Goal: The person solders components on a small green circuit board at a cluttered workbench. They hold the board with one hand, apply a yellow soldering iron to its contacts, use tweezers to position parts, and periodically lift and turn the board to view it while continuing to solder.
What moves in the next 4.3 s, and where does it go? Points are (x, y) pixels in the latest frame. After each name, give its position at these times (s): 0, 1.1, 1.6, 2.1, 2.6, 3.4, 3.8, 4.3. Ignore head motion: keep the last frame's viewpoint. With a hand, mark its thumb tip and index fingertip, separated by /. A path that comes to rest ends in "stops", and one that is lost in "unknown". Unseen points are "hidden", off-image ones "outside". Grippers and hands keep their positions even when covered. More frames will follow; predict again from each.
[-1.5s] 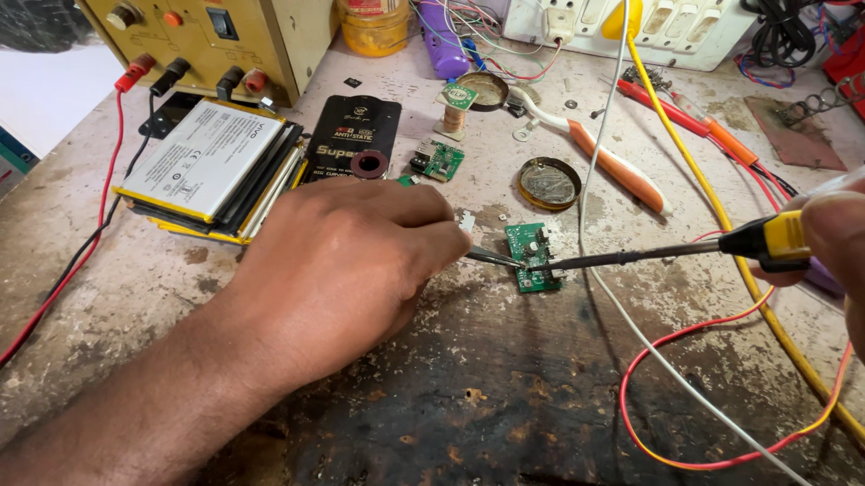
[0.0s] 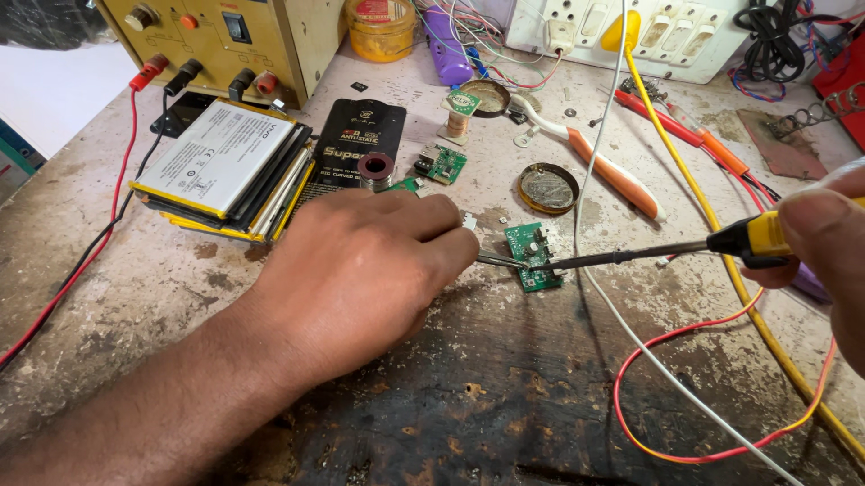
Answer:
yellow soldering iron: (752, 240) (750, 234) (749, 232) (753, 231) (745, 236) (736, 239) stops
left hand: (425, 265)/(433, 261) (425, 270)/(437, 261) (430, 272)/(437, 262) (424, 271)/(441, 260) (427, 267)/(441, 256) (419, 282)/(434, 262) (419, 287)/(435, 263) (423, 281)/(441, 259)
right hand: (800, 195)/(786, 216) (808, 184)/(787, 207) (808, 186)/(790, 205) (811, 188)/(789, 213) (804, 188)/(788, 211) (775, 199)/(803, 201) (760, 212)/(784, 218) (760, 208)/(784, 212)

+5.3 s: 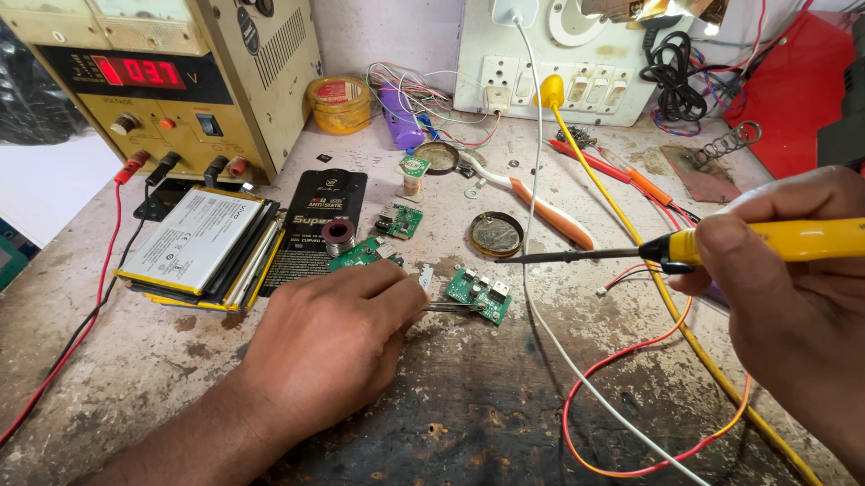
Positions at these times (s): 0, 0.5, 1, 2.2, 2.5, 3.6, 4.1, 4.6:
yellow soldering iron: (683, 248) (729, 221) (761, 193) (690, 274) (675, 275) (690, 273) (694, 268) (696, 268)
metal tweezers: (432, 306) (422, 276) (472, 275) (465, 297) (470, 293) (479, 304) (485, 300) (481, 297)
small green circuit board with USB ports: (478, 294) (475, 296) (480, 306) (488, 333) (491, 333) (496, 340) stops
left hand: (394, 330)/(408, 309) (475, 339)/(420, 269) (497, 343)/(456, 276) (456, 333)/(455, 303) (462, 334)/(462, 312) (482, 371)/(469, 319) stops
right hand: (721, 217)/(740, 210) (792, 200)/(761, 191) (814, 173)/(789, 178) (719, 241)/(730, 243) (707, 239)/(715, 236) (719, 236)/(727, 243) (721, 218)/(731, 225) (724, 223)/(733, 228)

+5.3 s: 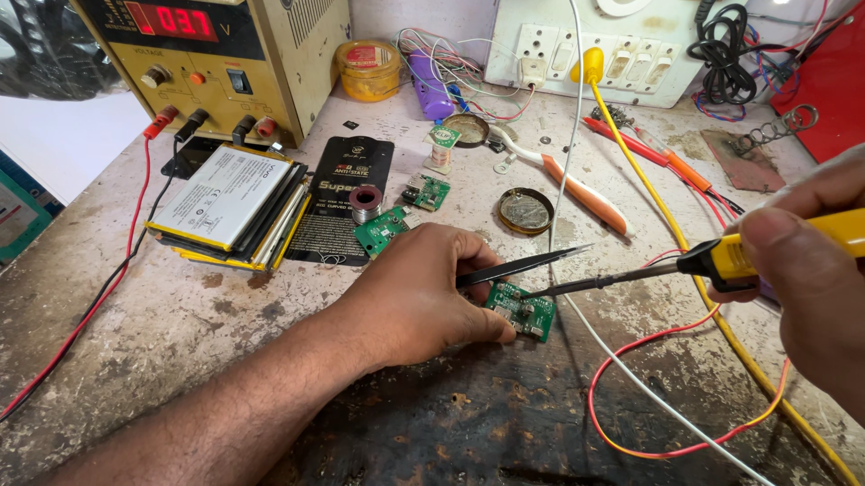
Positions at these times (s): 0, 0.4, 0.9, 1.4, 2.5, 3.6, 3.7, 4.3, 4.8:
yellow soldering iron: (726, 258) (722, 259) (743, 246) (798, 206) (791, 195) (812, 195) (813, 195) (808, 209) (805, 220)
metal tweezers: (503, 270) (503, 269) (501, 269) (484, 252) (497, 226) (488, 226) (481, 217) (491, 255) (436, 233)
small green circuit board with USB ports: (519, 311) (518, 312) (517, 311) (512, 311) (512, 311) (512, 311) (512, 311) (510, 330) (509, 328)
left hand: (509, 343)/(493, 293) (504, 342)/(488, 297) (502, 341)/(490, 293) (501, 282)/(480, 283) (492, 251)/(482, 246) (485, 242)/(484, 243) (485, 243)/(469, 252) (513, 295)/(474, 291) (491, 250)/(431, 263)
right hand: (763, 219)/(777, 232) (755, 222)/(768, 228) (796, 200)/(784, 230) (822, 166)/(805, 194) (853, 152)/(821, 182) (843, 146)/(815, 169) (843, 147)/(817, 168) unknown

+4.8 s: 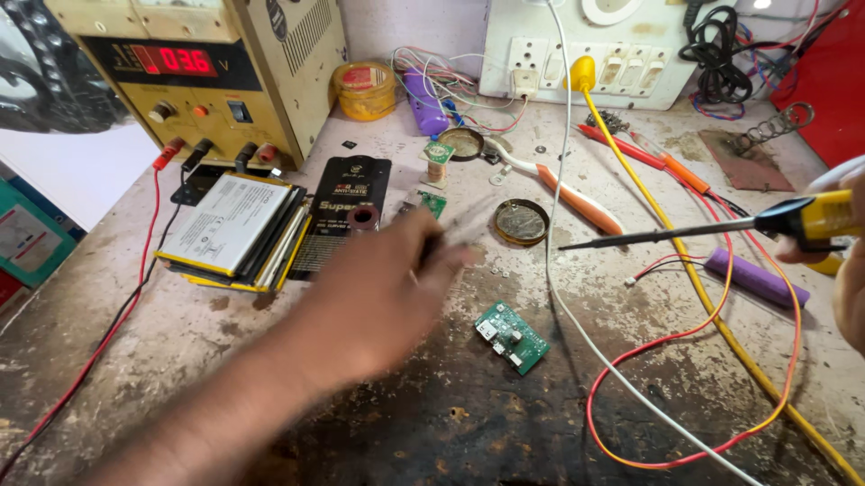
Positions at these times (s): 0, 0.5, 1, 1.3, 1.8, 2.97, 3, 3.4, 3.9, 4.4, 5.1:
yellow soldering iron: (808, 217) (752, 183) (694, 200) (672, 207) (683, 209) (738, 270) (738, 270) (744, 267) (749, 276) (756, 273) (798, 280)
metal tweezers: (435, 246) (505, 315) (420, 227) (436, 229) (498, 305) (490, 288) (490, 288) (469, 267) (421, 260) (434, 271) (412, 283)
small green circuit board with USB ports: (511, 337) (516, 342) (505, 343) (505, 343) (508, 346) (500, 343) (500, 343) (498, 345) (498, 345) (498, 345) (494, 328)
left hand: (489, 261)/(432, 275) (536, 382)/(494, 300) (459, 232)/(440, 247) (447, 246)/(428, 266) (555, 380)/(473, 298) (531, 398)/(480, 296) (532, 397)/(481, 294) (483, 288)/(466, 281) (437, 282)/(429, 243) (446, 278)/(425, 259) (518, 368)/(500, 290)
right hand: (835, 167)/(808, 181) (793, 155)/(783, 161) (712, 198)/(724, 169) (683, 217)/(685, 180) (705, 201)/(700, 181) (788, 229)/(752, 241) (786, 229)/(750, 241) (806, 223)/(774, 232) (802, 237)/(775, 237) (798, 235)/(778, 246) (773, 253)/(756, 292)

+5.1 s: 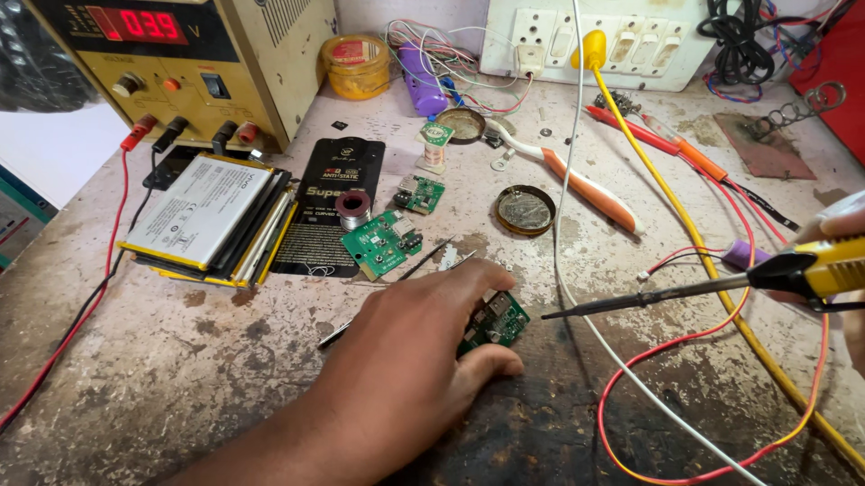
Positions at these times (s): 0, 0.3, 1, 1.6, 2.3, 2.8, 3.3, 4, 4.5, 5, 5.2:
yellow soldering iron: (806, 271) (797, 277) (785, 286) (805, 264) outside outside (851, 87) stops
metal tweezers: (401, 283) (401, 283) (401, 283) (401, 283) (401, 283) (413, 263) (430, 257) (407, 255) (407, 240) (404, 236) (405, 254)
left hand: (521, 366)/(502, 282) (518, 368)/(503, 283) (522, 375)/(498, 295) outside (402, 306)/(380, 277) (409, 285)/(398, 278) (432, 297)/(437, 296) (423, 274)/(421, 257) (416, 255)/(416, 246) (410, 247)/(408, 235) (410, 246)/(408, 233)
right hand: (781, 243)/(761, 283) (759, 257)/(745, 296) (772, 249)/(755, 273) (782, 263)/(770, 284) outside outside (853, 153)/outside (505, 273)/(510, 262) (451, 287)/(472, 258) (464, 270)/(463, 254) (467, 259)/(475, 236)

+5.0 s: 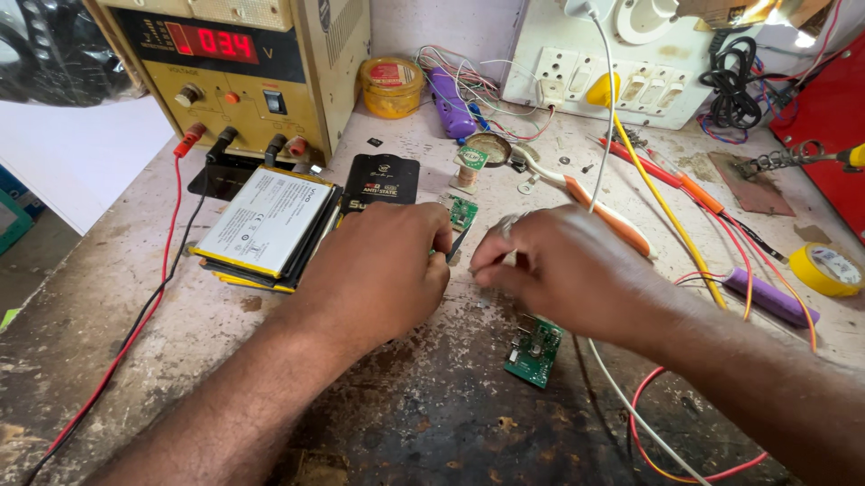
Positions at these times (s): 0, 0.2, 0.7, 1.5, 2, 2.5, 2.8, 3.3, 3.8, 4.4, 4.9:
metal tweezers: (451, 254) (451, 270) (444, 317) (444, 317) (444, 317) hidden hidden hidden hidden hidden hidden
small green circuit board with USB ports: (534, 351) (534, 351) (534, 351) (534, 351) (534, 351) (518, 357) (525, 300) (541, 276) (536, 275) (540, 274) (543, 278)
tiny metal component: hidden hidden hidden (530, 231) (552, 269) (552, 306) (556, 276) (574, 262) (569, 263) (567, 267) (568, 274)
left hand: (436, 261)/(433, 250) (436, 260)/(433, 248) (443, 254)/(437, 242) (462, 243)/(440, 264) outside/(624, 458) (514, 422)/(508, 324) (539, 359)/(518, 264) (550, 322)/(548, 258) (552, 314)/(558, 237) (548, 311)/(559, 234) (551, 314)/(566, 239)
right hand: (485, 285)/(483, 270) (486, 274)/(493, 253) (478, 305)/(488, 267) (507, 262)/(527, 229) (568, 267)/(575, 251) (573, 310)/(562, 286) (573, 286)/(560, 268) (599, 273)/(579, 259) (586, 288)/(582, 260) (591, 294)/(585, 268) (587, 297)/(584, 280)

